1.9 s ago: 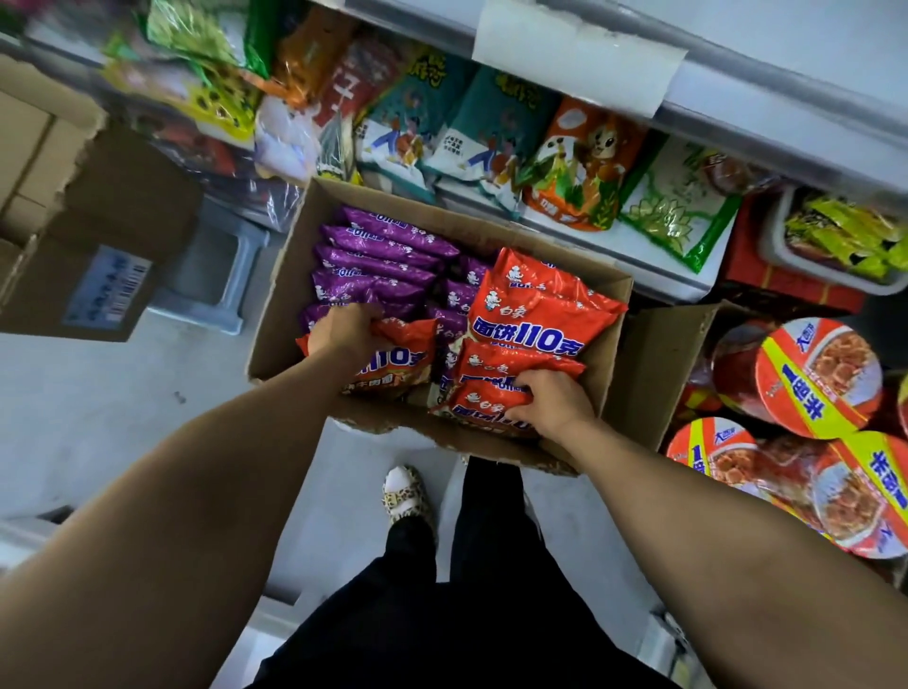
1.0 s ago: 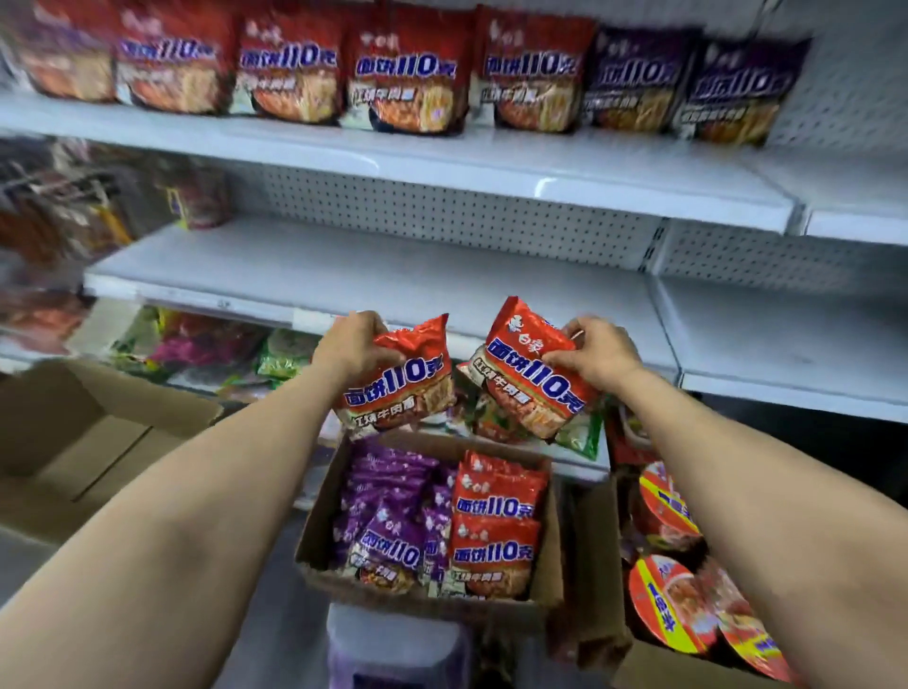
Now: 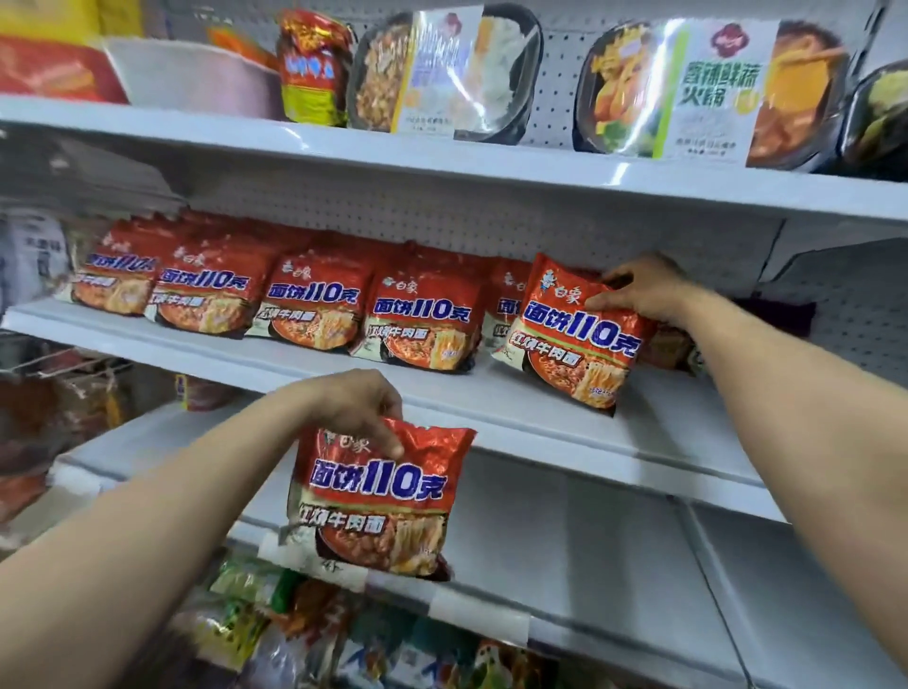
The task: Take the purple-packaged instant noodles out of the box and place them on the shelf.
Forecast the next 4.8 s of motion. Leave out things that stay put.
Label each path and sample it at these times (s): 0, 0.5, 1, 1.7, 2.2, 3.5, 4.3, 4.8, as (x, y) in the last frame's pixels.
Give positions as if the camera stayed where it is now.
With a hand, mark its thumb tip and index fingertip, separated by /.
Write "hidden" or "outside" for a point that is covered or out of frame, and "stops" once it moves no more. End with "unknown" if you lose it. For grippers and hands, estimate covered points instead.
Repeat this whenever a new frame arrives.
red instant noodle packet: (380, 497) (472, 324) (539, 333) (523, 333) stops
red instant noodle packet: (579, 334) (553, 321) (573, 285) hidden hidden hidden hidden hidden
left hand: (401, 455)/(395, 438) (483, 293)/(474, 286) (556, 308)/(548, 296) (554, 301)/(531, 259) (491, 377)/(451, 341) outside outside outside
right hand: (582, 306)/(596, 282) (535, 294)/(539, 279) (577, 266)/(581, 263) (612, 299)/(626, 264) (569, 390)/(596, 343) outside outside outside

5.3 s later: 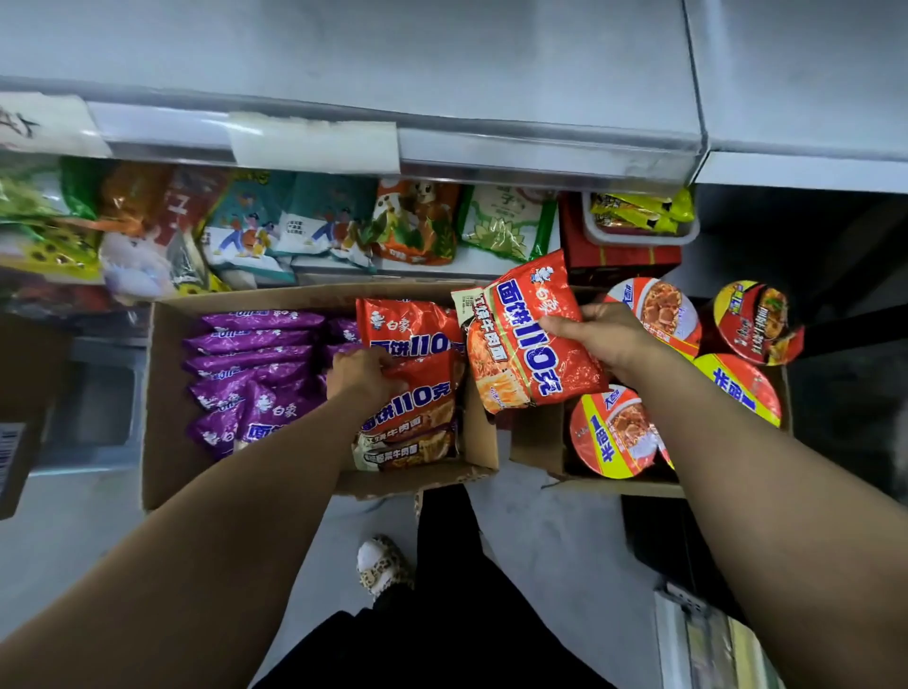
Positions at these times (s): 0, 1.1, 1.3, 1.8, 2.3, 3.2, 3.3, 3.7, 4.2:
red instant noodle packet: (411, 398) outside hidden hidden hidden hidden hidden hidden hidden
left hand: (409, 385)/(393, 363) outside unknown

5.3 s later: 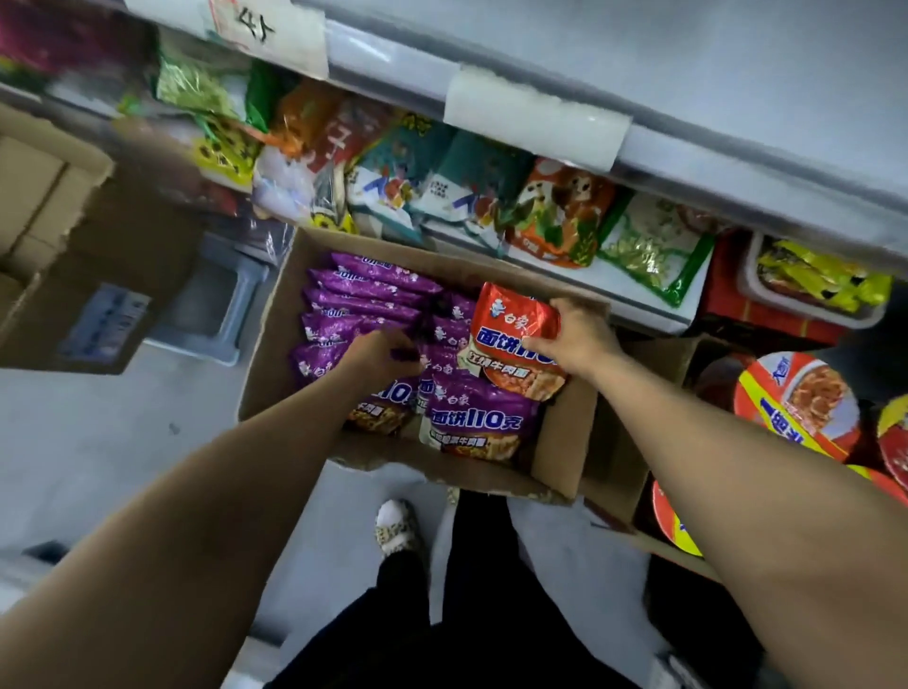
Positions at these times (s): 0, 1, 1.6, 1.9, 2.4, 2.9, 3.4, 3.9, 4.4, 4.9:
red instant noodle packet: (516, 342) (518, 346) (529, 364) (528, 397) (601, 587) hidden hidden hidden hidden hidden
purple instant noodle packet: (380, 395) (369, 400) (349, 390) (341, 391) (303, 395) (184, 327) hidden hidden hidden hidden
left hand: (423, 369)/(414, 353) (374, 401)/(368, 372) (351, 392)/(352, 360) (346, 388)/(331, 344) (328, 363)/(298, 324) (324, 139)/outside unknown
right hand: (518, 344)/(543, 313) (515, 346)/(535, 322) (536, 363)/(563, 335) (536, 377)/(571, 349) (607, 408)/(654, 380) unknown

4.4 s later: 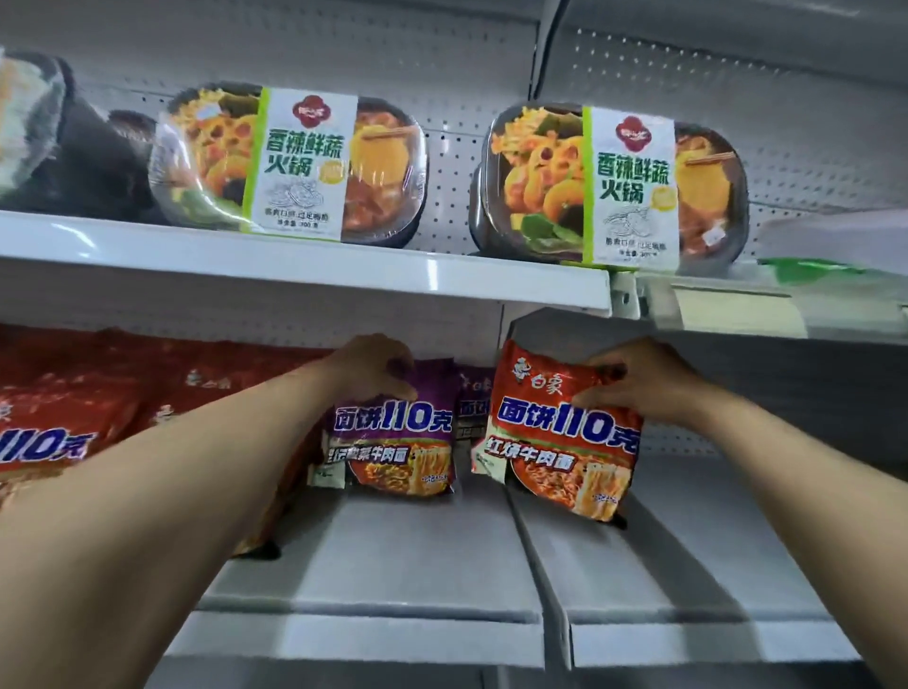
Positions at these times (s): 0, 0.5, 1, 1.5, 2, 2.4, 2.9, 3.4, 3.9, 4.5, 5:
red instant noodle packet: (563, 432) (534, 419) (521, 421) (494, 418) (310, 442) outside outside outside outside outside outside
purple instant noodle packet: (390, 429) (397, 417) (396, 410) stops
left hand: (418, 393)/(409, 374) (412, 390)/(409, 376) (413, 386)/(409, 364) (402, 375)/(397, 335) (226, 363)/(228, 315) outside outside outside outside outside outside
right hand: (571, 404)/(571, 381) (543, 394)/(540, 372) (530, 397)/(527, 366) (502, 390)/(504, 358) (330, 395)/(367, 348) outside outside outside outside outside outside/(31, 548)

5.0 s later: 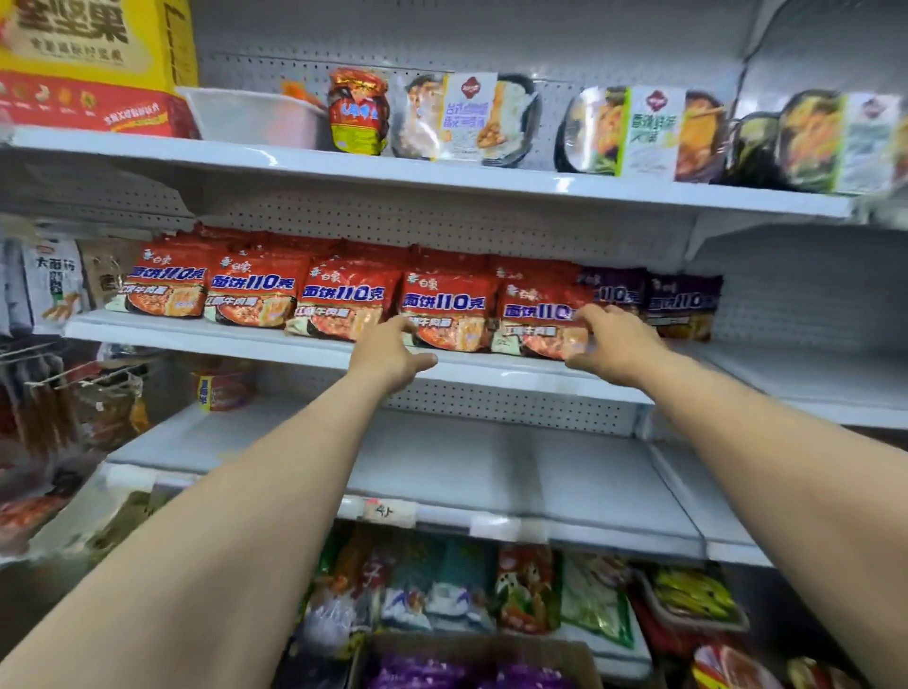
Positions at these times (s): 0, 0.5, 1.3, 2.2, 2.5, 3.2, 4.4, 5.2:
purple instant noodle packet: hidden outside outside outside outside outside (503, 518) (606, 361)
purple instant noodle packet: hidden outside outside outside outside outside (630, 465) (696, 319)
left hand: (438, 358)/(415, 335) (611, 490)/(542, 472) (504, 622)/(466, 599) outside outside outside (510, 499)/(494, 491) (605, 336)/(588, 337)
right hand: (563, 361)/(577, 319) (746, 518)/(745, 465) (595, 621)/(595, 580) outside outside outside (629, 454)/(628, 437) (695, 298)/(694, 278)

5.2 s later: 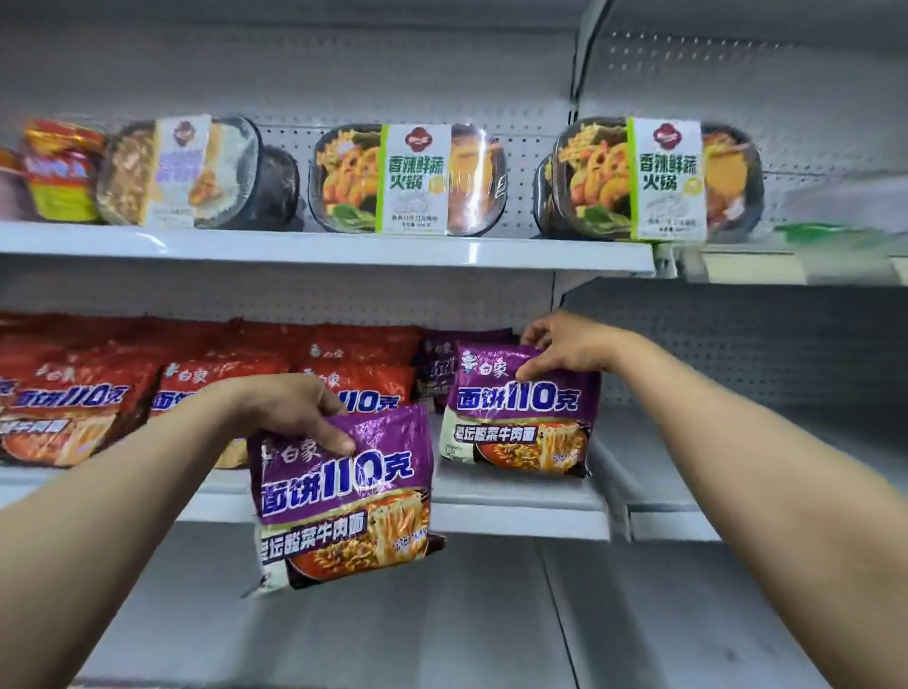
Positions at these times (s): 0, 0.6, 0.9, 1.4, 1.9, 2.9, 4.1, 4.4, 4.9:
purple instant noodle packet: (345, 497) (377, 457) (379, 460) (418, 446) (458, 410) (460, 391) (460, 391) hidden hidden
purple instant noodle packet: (519, 406) (479, 386) (466, 379) (466, 380) (480, 343) hidden hidden hidden hidden
left hand: (353, 455)/(351, 450) (384, 413)/(377, 413) (390, 413)/(380, 415) (425, 403)/(415, 404) (477, 377)/(459, 364) (385, 382)/(360, 342) outside outside outside
right hand: (514, 379)/(520, 350) (468, 370)/(472, 346) (455, 361)/(460, 341) (452, 360)/(459, 343) (500, 349)/(498, 330) (478, 380)/(488, 337) outside outside outside

